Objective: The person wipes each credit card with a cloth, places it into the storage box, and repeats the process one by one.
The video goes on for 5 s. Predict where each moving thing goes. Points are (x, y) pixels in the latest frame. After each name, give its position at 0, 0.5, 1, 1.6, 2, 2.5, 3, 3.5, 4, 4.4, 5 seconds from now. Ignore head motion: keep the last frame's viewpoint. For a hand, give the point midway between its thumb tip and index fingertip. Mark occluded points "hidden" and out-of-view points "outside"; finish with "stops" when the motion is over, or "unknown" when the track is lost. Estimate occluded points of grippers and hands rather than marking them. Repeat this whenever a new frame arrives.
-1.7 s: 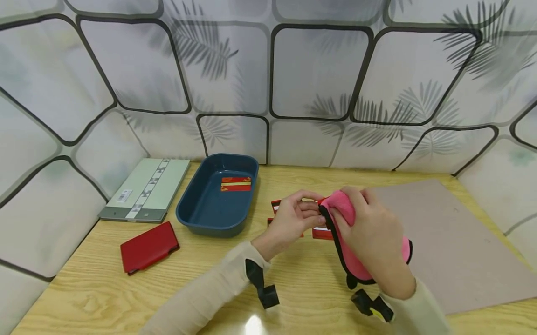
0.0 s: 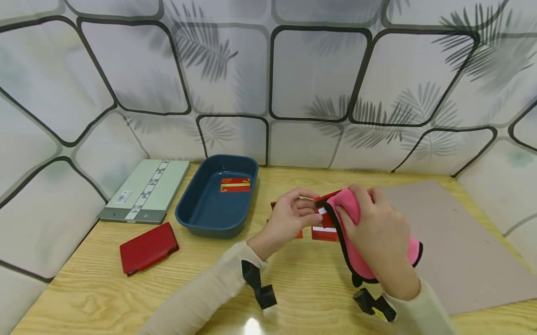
pink cloth with black trim: (361, 238) (368, 233) (387, 226) (390, 223) (388, 224) (387, 224) (383, 224) (375, 230) (356, 239) (351, 241) (370, 229)
red credit card: (327, 208) (332, 211) (335, 201) (336, 201) (327, 194) (325, 195) (324, 200) (326, 204) (326, 212) (321, 208) (335, 212)
left hand: (320, 208) (321, 209) (316, 200) (320, 207) (313, 195) (312, 198) (311, 195) (319, 198) (329, 208) stops
right hand: (344, 199) (355, 192) (376, 185) (380, 187) (378, 186) (377, 186) (374, 184) (362, 191) (338, 201) (333, 202) (356, 190)

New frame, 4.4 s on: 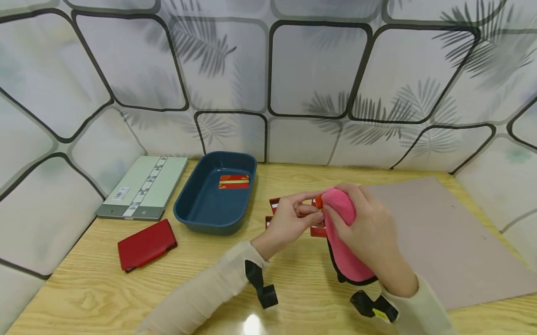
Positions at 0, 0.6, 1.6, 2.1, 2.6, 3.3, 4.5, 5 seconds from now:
pink cloth with black trim: (349, 238) (368, 227) (356, 233) (362, 230) (353, 231) (369, 225) (378, 218) (385, 216)
red credit card: (320, 206) (333, 209) (322, 210) (325, 210) (318, 203) (330, 211) (330, 203) (326, 189)
left hand: (325, 203) (327, 204) (324, 205) (324, 205) (323, 202) (325, 206) (321, 198) (309, 188)
right hand: (332, 199) (355, 187) (334, 195) (340, 194) (334, 195) (351, 190) (362, 183) (373, 180)

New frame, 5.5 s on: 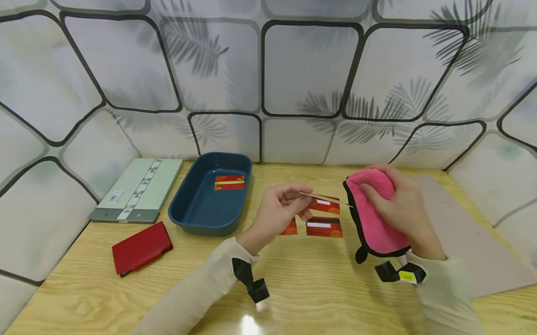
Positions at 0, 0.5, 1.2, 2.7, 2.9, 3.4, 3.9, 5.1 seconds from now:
pink cloth with black trim: (378, 214) (372, 216) (369, 215) (369, 218) (370, 217) (370, 216) (366, 220) (364, 218)
red credit card: (326, 199) (316, 188) (311, 195) (312, 198) (311, 197) (294, 194) (262, 192) (228, 174)
left hand: (312, 197) (299, 199) (297, 184) (298, 194) (298, 190) (293, 185) (248, 175) (220, 165)
right hand: (365, 179) (357, 181) (357, 180) (356, 182) (359, 181) (358, 180) (353, 184) (350, 183)

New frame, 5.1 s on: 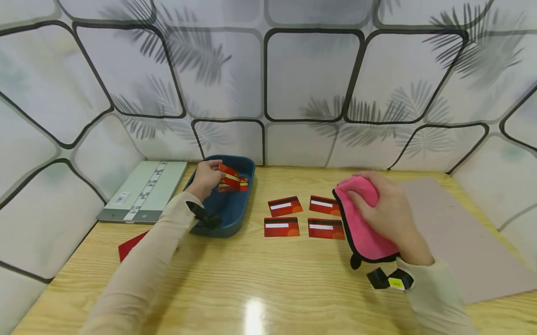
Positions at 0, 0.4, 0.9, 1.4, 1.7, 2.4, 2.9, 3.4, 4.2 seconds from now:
red credit card: (231, 176) (233, 185) (231, 189) stops
left hand: (224, 168) (224, 167) (231, 166) (265, 169) (286, 187) (291, 203) (287, 207) (286, 201) (291, 193)

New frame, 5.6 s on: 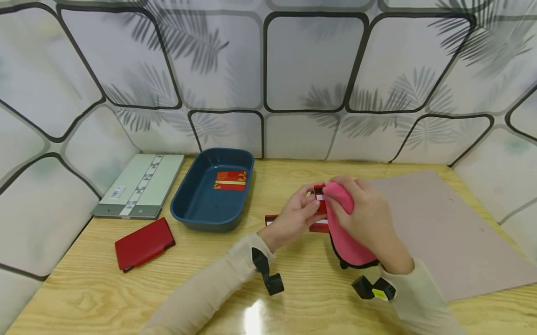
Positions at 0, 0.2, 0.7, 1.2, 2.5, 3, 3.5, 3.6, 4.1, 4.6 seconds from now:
pink cloth with black trim: (348, 228) (350, 228) (359, 222) (364, 221) (364, 220) (345, 229) (350, 226) (354, 226) (365, 222) (341, 228)
red credit card: (320, 198) (320, 198) (327, 200) (331, 199) (329, 201) (319, 199) (320, 202) (324, 203) (331, 201) (317, 194)
right hand: (330, 191) (331, 190) (342, 187) (346, 185) (347, 183) (326, 195) (329, 191) (335, 190) (346, 184) (327, 190)

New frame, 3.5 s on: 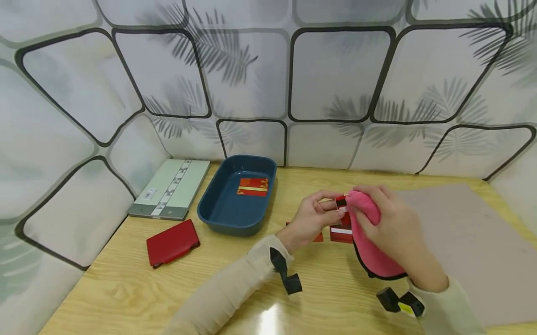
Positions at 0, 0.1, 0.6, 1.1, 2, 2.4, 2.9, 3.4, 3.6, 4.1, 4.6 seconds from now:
pink cloth with black trim: (374, 236) (379, 236) (390, 233) (365, 237) (380, 233) (369, 239) (391, 228) (402, 223) stops
red credit card: (343, 210) (347, 211) (354, 210) (340, 202) (347, 208) (348, 207) (350, 206) (346, 199) (342, 198) (342, 185) (333, 186)
left hand: (342, 203) (344, 204) (347, 203) (343, 198) (342, 199) (346, 202) (340, 197) (330, 193) (325, 190) (329, 187) (321, 195)
right hand: (353, 200) (359, 199) (371, 193) (351, 199) (363, 196) (352, 203) (374, 191) (390, 185) (392, 185) (392, 184) (387, 186)

